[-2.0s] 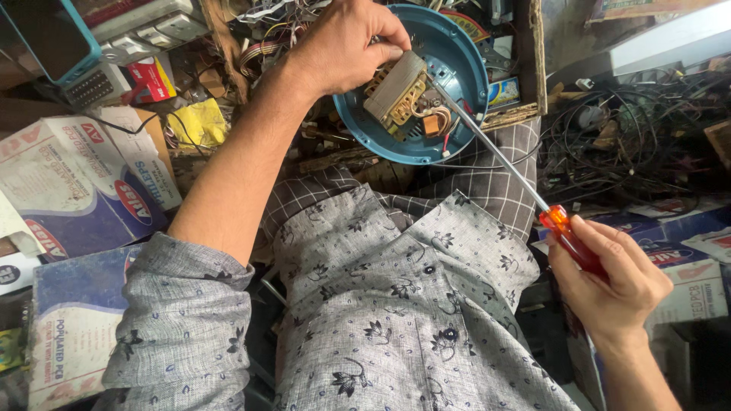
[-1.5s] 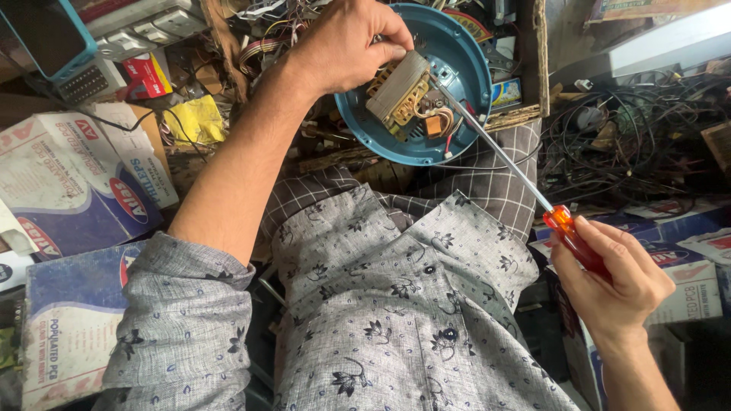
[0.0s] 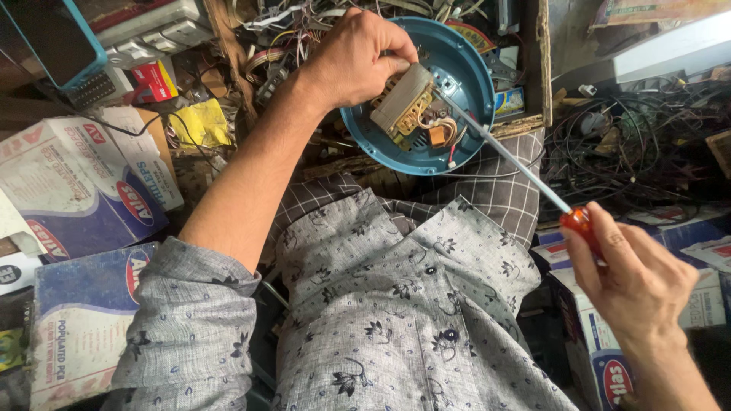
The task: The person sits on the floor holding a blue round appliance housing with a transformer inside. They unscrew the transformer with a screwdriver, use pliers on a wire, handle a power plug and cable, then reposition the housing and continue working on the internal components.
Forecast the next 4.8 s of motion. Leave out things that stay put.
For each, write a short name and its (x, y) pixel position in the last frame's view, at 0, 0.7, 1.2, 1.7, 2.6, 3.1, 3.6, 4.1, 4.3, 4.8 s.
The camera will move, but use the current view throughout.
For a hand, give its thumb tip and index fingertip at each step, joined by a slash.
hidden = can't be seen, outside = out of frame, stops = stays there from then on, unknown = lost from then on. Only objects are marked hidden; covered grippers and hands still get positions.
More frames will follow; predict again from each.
blue round housing with transformer: (418, 96) (448, 85) (458, 84) (623, 192) (578, 152) (571, 153) (569, 136) (474, 92) (468, 82) (475, 82)
long screwdriver with red-orange handle: (537, 183) (663, 171) (584, 52) outside (704, 223) (695, 219) (720, 195) (649, 108) (651, 87) outside
red-handled pliers: hidden hidden hidden hidden hidden hidden (316, 20) (319, 113) (319, 119) (376, 55)
left hand: (407, 62)/(414, 57) (318, 89)/(312, 84) (425, 137)/(415, 103) (545, 215)/(548, 172) (463, 107)/(456, 93) (439, 48)/(440, 38) outside (217, 87)/(290, 75) (199, 102)/(294, 77) (333, 16)/outside
right hand: (568, 229)/(588, 204) (579, 204)/(613, 198) (533, 113)/(557, 109) (682, 256)/(729, 267) (637, 210)/(661, 223) (630, 210)/(654, 219) (644, 186)/(679, 194) (563, 129)/(596, 133) (560, 117)/(594, 117) (655, 108)/(692, 118)

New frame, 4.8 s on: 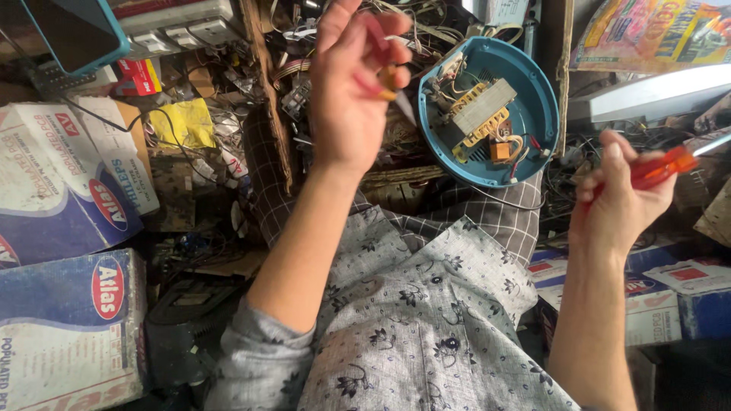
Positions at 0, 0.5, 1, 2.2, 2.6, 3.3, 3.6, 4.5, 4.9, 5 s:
long screwdriver with red-orange handle: (683, 158) (676, 226) (688, 220) (608, 231) (514, 229) (506, 234) (505, 231) (511, 229) (511, 235) (511, 235)
red-handled pliers: (386, 75) (424, 81) (466, 84) hidden (439, 73) stops
left hand: (353, 34)/outside (387, 15)/(432, 41) (455, 88)/(498, 50) (480, 21)/(495, 37) (459, 0)/(479, 18) outside/(473, 17) outside/(471, 20) (457, 1)/(475, 21) (457, 8)/(476, 22) (455, 9)/(474, 22)
right hand: (615, 146)/(642, 157) (616, 211)/(639, 227) (625, 210)/(645, 223) (594, 293)/(628, 278) (540, 285)/(560, 263) (533, 279)/(542, 259) (532, 278)/(540, 258) (545, 282)/(552, 261) (549, 296)/(556, 271) (546, 296)/(555, 270)

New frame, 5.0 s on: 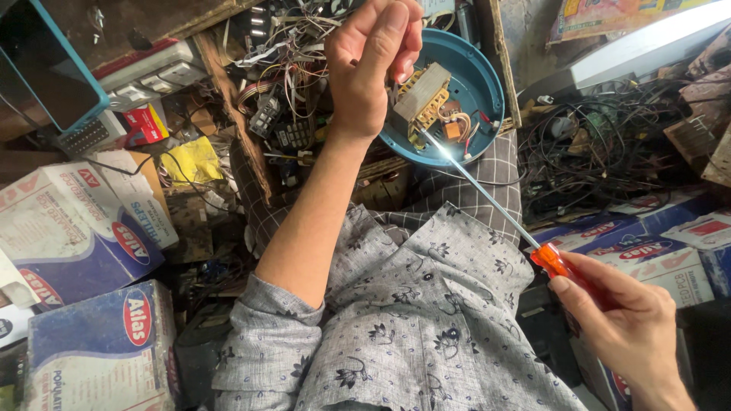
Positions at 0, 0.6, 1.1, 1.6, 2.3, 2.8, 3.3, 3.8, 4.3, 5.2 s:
long screwdriver with red-orange handle: (514, 223) (508, 215) (503, 209) (517, 212) (542, 222) (551, 221) (554, 228) (548, 224) (540, 225) (521, 226)
red-handled pliers: (394, 80) (389, 79) (383, 79) (388, 76) (410, 82) (428, 85) (431, 86) (425, 85) (412, 82) (402, 86)
left hand: (395, 17)/(421, 24) (387, 13)/(413, 32) (371, 14)/(396, 23) (383, 27)/(407, 26) (416, 39)/(441, 38) (435, 45)/(459, 43) (439, 45)/(466, 38) (431, 46)/(458, 37) (417, 43)/(444, 35) (403, 41)/(430, 36)
right hand: (560, 280)/(566, 252) (558, 268)/(557, 244) (556, 250)/(537, 242) (582, 259)/(589, 252) (630, 285)/(622, 280) (642, 276)/(633, 280) (595, 279)/(615, 261) (587, 278)/(611, 260) (580, 276)/(590, 254) (549, 276)/(565, 245)

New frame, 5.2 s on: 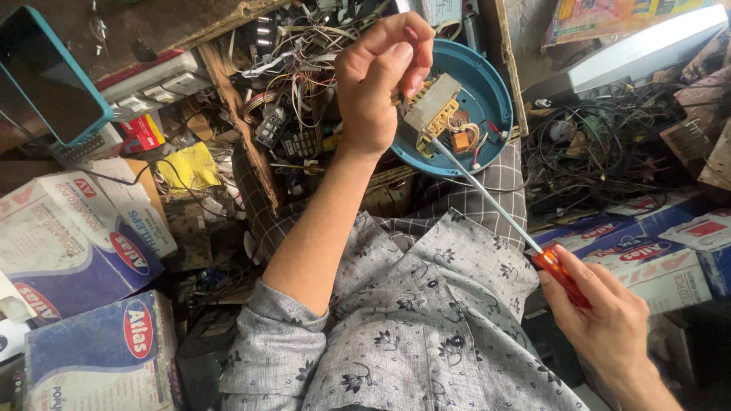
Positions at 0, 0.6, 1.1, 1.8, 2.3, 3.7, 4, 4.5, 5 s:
long screwdriver with red-orange handle: (517, 227) (517, 221) (518, 221) (524, 221) (524, 221) (515, 228) (491, 298) (483, 289) (483, 291)
red-handled pliers: (401, 91) (399, 89) (399, 89) (399, 90) (399, 90) (410, 83) (379, 60) (447, 38) (461, 46)
left hand: (402, 47)/(428, 43) (400, 43)/(425, 43) (400, 44)/(427, 39) (403, 45)/(428, 42) (402, 46)/(428, 46) (407, 57)/(423, 34) (368, 18)/(358, 9) (447, 11)/outside (473, 22)/outside
right hand: (545, 276)/(560, 246) (553, 273)/(567, 242) (557, 274)/(569, 244) (560, 273)/(571, 242) (560, 273)/(573, 245) (562, 270)/(543, 278) (517, 321)/(507, 309) stops

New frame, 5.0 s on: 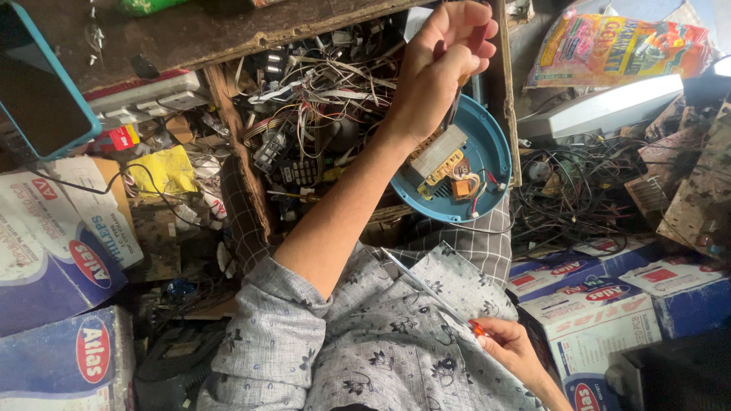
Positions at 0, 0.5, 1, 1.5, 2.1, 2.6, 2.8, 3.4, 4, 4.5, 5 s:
long screwdriver with red-orange handle: (452, 309) (516, 283) (526, 236) (513, 232) (514, 223) (521, 227) (506, 236) (522, 230) (526, 226) (527, 221) (570, 219)
red-handled pliers: (457, 80) (456, 80) (453, 75) (455, 76) (459, 82) (458, 81) (459, 85) (456, 78) (457, 76) (460, 74) (353, 89)
left hand: (470, 60)/(488, 20) (477, 25)/(489, 21) (449, 4)/(465, 18) outside/(447, 34) (454, 6)/(456, 41) (452, 9)/(460, 33) (452, 10)/(455, 42) (441, 15)/(462, 26) (440, 22)/(467, 26) (440, 21)/(467, 26) (290, 1)/(322, 17)
right hand: (479, 340)/(471, 328) (530, 335)/(523, 320) (546, 288)/(569, 274) (529, 281)/(549, 265) (542, 273)/(555, 250) (544, 277)/(561, 250) (525, 290)/(545, 264) (542, 277)/(558, 250) (553, 276)/(565, 249) (557, 266)/(562, 244) (595, 283)/(597, 262)

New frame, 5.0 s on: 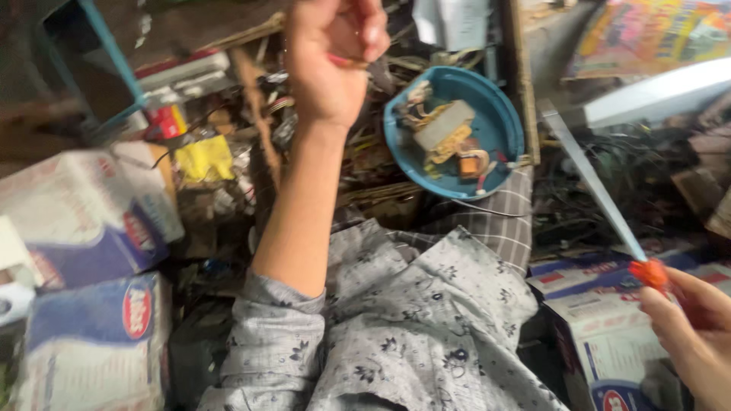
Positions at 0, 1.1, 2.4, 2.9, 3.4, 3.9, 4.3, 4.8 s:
blue round housing with transformer: (453, 132) (453, 132) (453, 132) (464, 133) (498, 154) (451, 162) (389, 89) (410, 82)
long screwdriver with red-orange handle: (617, 219) (377, 73) (408, 67) stops
red-handled pliers: (368, 57) (325, 185) (327, 190) (327, 190) (327, 190) (327, 190) hidden hidden
black power cable: (493, 211) (493, 211) (493, 211) (493, 211) (523, 226) (540, 234) (548, 239) (574, 253)
left hand: outside/(356, 10) (341, 184)/(341, 184) (349, 111)/(347, 101) (409, 144)/(409, 140) (390, 144)/(399, 118) (401, 175)/(416, 135) (315, 120)/(342, 96) (359, 96)/(375, 93)
right hand: (645, 292)/(649, 269) (447, 51)/(436, 35) (554, 199)/(564, 157) (524, 145)/(521, 135) (564, 117)/(548, 95) (522, 78)/(509, 53) (583, 276)/(591, 270) (722, 372)/(701, 377)

